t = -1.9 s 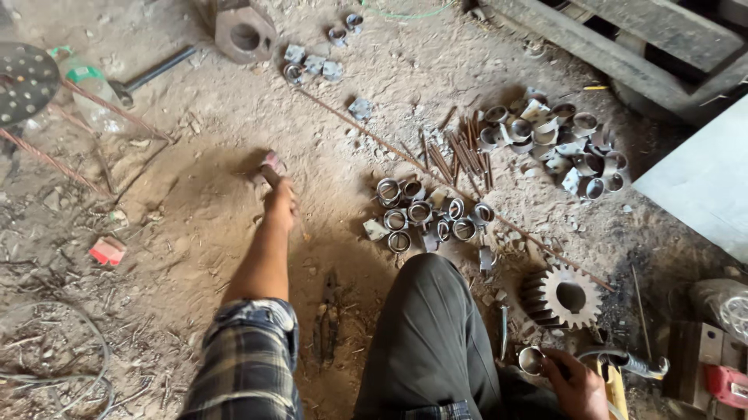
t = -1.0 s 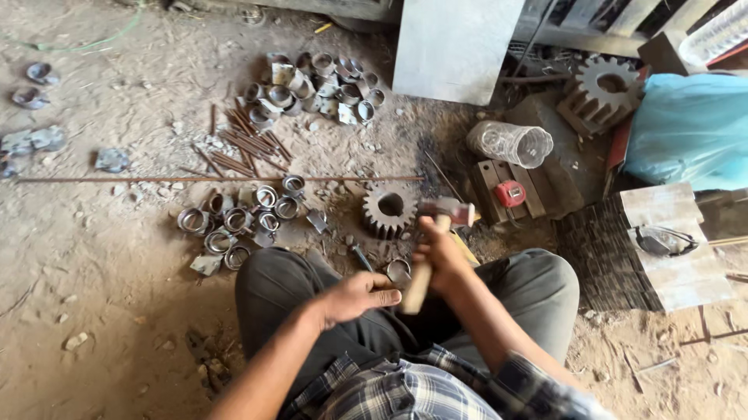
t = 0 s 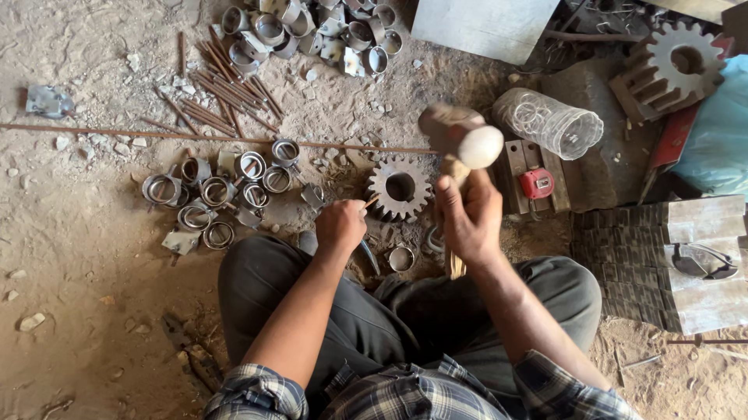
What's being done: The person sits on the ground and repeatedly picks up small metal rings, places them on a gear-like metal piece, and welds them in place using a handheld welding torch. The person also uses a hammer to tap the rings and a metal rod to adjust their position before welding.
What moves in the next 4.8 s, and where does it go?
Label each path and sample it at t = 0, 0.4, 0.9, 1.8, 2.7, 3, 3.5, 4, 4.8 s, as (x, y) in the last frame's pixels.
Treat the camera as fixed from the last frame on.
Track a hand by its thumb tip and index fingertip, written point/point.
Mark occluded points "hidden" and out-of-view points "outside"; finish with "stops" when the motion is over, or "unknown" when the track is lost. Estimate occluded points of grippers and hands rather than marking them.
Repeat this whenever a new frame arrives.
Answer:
wooden-handled hammer: (456, 181) (404, 213) (409, 212) (429, 226) (422, 258) (420, 264) (421, 265) (417, 258) (424, 249)
short rusty metal rod: (369, 203) (368, 201) (369, 203) (369, 210) (420, 242) (449, 280) (422, 249) (406, 234) (362, 214)
left hand: (360, 213)/(360, 211) (351, 211)/(356, 215) (360, 213)/(364, 213) (362, 216)/(364, 215) (416, 251)/(437, 247) (443, 285)/(471, 282) (420, 252)/(435, 245) (406, 233)/(412, 225) (355, 213)/(350, 211)
right hand: (444, 180)/(441, 171) (392, 199)/(396, 211) (400, 195)/(404, 196) (415, 215)/(415, 231) (403, 247)/(404, 250) (396, 252)/(393, 245) (398, 249)/(401, 251) (396, 247)/(407, 259) (411, 235)/(411, 247)

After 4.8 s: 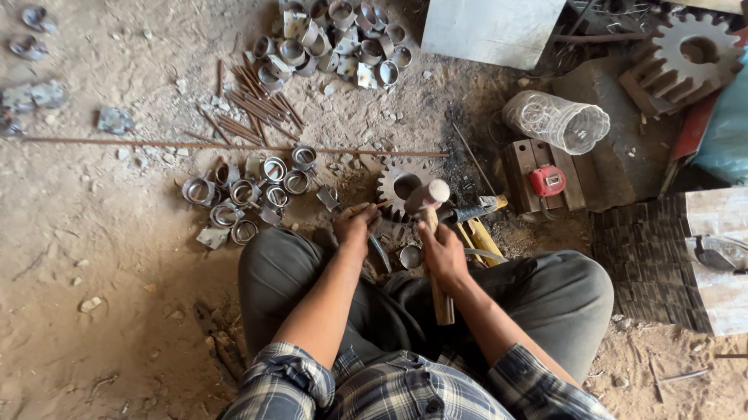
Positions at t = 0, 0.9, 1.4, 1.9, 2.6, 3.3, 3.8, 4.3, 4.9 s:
wooden-handled hammer: (434, 237) (432, 199) (428, 202) (550, 261) (599, 374) (589, 365) stops
short rusty metal rod: (380, 207) (379, 204) (380, 203) (370, 199) (382, 226) (398, 263) (407, 235) (455, 222) (446, 219)
wide metal collar with plate: (410, 257) (410, 257) (410, 257) (410, 257) (410, 257) (409, 191) (403, 184) (401, 201) (401, 200)
left hand: (374, 206)/(369, 204) (371, 204)/(368, 202) (371, 202)/(370, 202) (363, 197)/(355, 196) (399, 249)/(388, 241) (401, 205)/(407, 214) (390, 192)/(391, 200) (385, 192)/(377, 188) (384, 194)/(372, 202)
right hand: (421, 223)/(423, 237) (422, 199)/(424, 195) (416, 203)/(419, 211) (545, 255)/(531, 259) (589, 374)/(599, 382) (494, 282)/(494, 257) (418, 266)/(414, 256) (455, 244)/(453, 235) (457, 244)/(460, 236)

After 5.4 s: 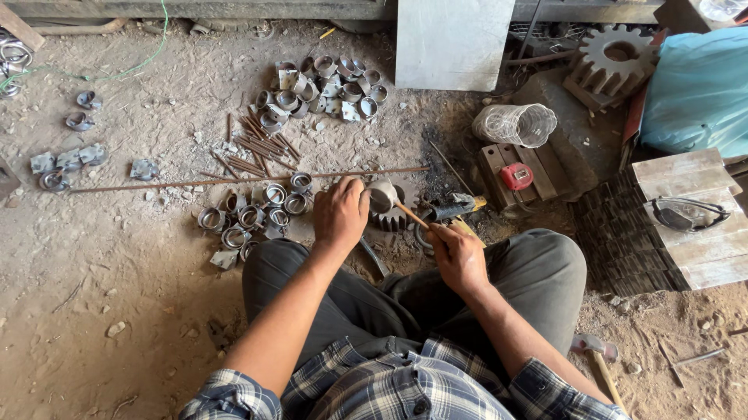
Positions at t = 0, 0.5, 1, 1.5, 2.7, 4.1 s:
short rusty metal rod: (415, 218) (408, 230) (411, 214) (404, 222) (382, 247) (387, 250)
wide metal collar with plate: (381, 196) (382, 206) (398, 185) (389, 192) (376, 228) (385, 229)
left hand: (367, 191)/(359, 193) (375, 195)/(362, 196) (388, 199)/(381, 185) (386, 203)/(389, 204) (367, 233)/(368, 232) (379, 234)/(381, 230)
right hand: (429, 236)/(430, 225) (423, 242)/(417, 251) (428, 233)/(415, 239) (420, 237)/(405, 245) (537, 130)/(530, 127) (401, 222)/(403, 206)

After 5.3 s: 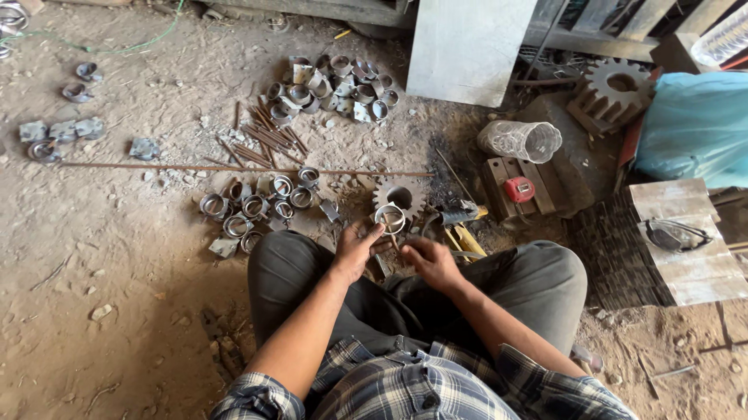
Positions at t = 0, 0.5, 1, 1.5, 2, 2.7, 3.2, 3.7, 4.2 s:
right hand: (404, 248)/(404, 242) (396, 252)/(393, 261) (394, 257)/(390, 259) (394, 254)/(389, 252) (393, 253)/(387, 255) (394, 252)/(390, 257) (395, 250)/(389, 257) (394, 250)/(395, 255) (391, 251)/(386, 258)

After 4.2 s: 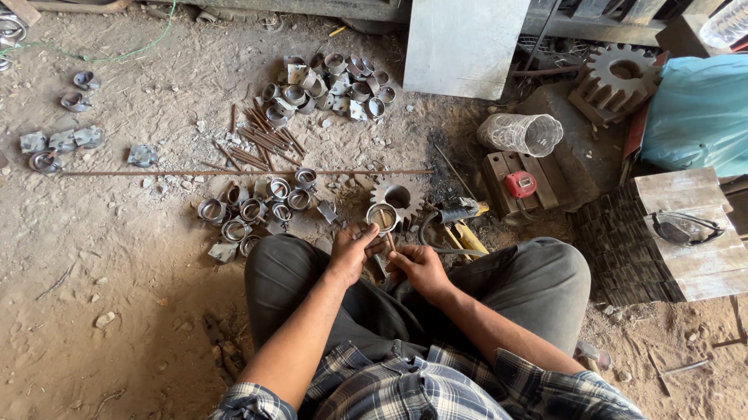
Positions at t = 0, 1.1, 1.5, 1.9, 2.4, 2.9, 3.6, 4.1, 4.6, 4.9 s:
short rusty metal rod: (388, 233) (385, 234) (383, 231) (380, 238) (382, 241) (383, 241) (384, 244) (385, 240) (389, 200) (387, 197)
wide metal collar with plate: (381, 217) (379, 218) (378, 216) (368, 226) (368, 229) (370, 229) (371, 231) (372, 227) (380, 185) (386, 189)
thin shiny metal ring: (382, 218) (380, 219) (378, 217) (368, 227) (369, 229) (371, 230) (372, 232) (373, 228) (386, 187) (390, 192)
left hand: (375, 226)/(377, 227) (372, 227)/(373, 224) (370, 225)/(374, 225) (353, 217)/(375, 210) (377, 229)/(376, 215) (380, 235)/(377, 214) (383, 237)/(379, 212) (378, 234)/(376, 213) (388, 195)/(378, 176) (392, 194)/(382, 177)
right hand: (391, 253)/(387, 259) (390, 256)/(388, 255) (391, 251)/(389, 261) (392, 253)/(392, 265) (395, 250)/(391, 261) (396, 249)/(390, 259) (398, 250)/(391, 259) (398, 253)/(396, 258) (419, 234)/(416, 228) (414, 233)/(409, 227)

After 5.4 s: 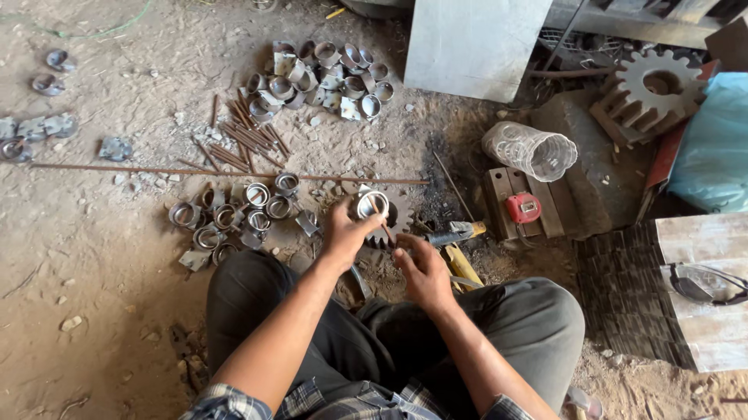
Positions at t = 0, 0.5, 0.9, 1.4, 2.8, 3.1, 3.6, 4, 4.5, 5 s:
short rusty metal rod: (383, 223) (383, 233) (381, 237) (380, 236) (380, 238) (382, 240) (381, 239) stops
wide metal collar with plate: (372, 205) (373, 221) (372, 224) (372, 226) (372, 227) (374, 230) (371, 228) (369, 227) (373, 231) (374, 233)
thin shiny metal ring: (373, 205) (374, 221) (372, 225) (373, 226) (373, 227) (375, 230) (372, 228) (371, 227) (375, 231) (375, 233)
left hand: (379, 216)/(372, 200) (379, 233)/(382, 213) (375, 236)/(381, 218) (380, 239)/(382, 220) (377, 237)/(385, 229) (379, 241)/(387, 231) (377, 238)/(386, 229) (377, 238)/(386, 229) (380, 243)/(389, 234) (380, 244)/(386, 233)
right hand: (395, 251)/(394, 239) (395, 254)/(388, 256) (396, 257)/(385, 264) (396, 255)/(384, 264) (396, 256)/(400, 271) (398, 257)/(397, 272) (396, 255)/(390, 269) (396, 254)/(395, 264) (392, 253)/(383, 268) (395, 255)/(387, 271)

